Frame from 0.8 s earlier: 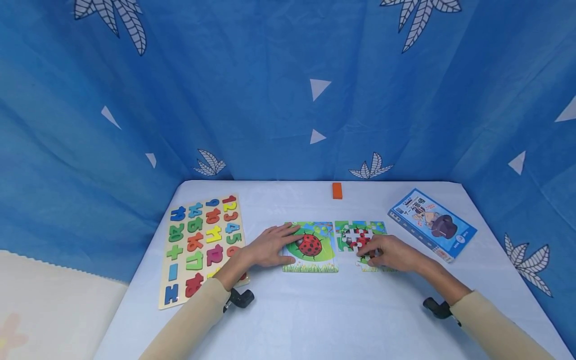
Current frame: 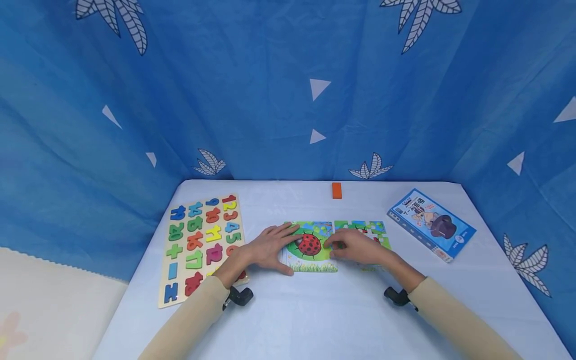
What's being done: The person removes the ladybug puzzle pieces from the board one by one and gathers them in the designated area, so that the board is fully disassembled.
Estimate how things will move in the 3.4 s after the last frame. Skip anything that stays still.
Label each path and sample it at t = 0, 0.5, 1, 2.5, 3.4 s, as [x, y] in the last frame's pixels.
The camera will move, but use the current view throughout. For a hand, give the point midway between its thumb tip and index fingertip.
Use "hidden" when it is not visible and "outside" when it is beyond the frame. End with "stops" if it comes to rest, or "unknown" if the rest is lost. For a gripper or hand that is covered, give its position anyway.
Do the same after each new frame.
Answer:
green and white corner puzzle piece: [292, 264] [292, 264] [293, 263] [337, 256] [348, 263]
right hand: [327, 254] [298, 256] [294, 254] [338, 244] [348, 253]

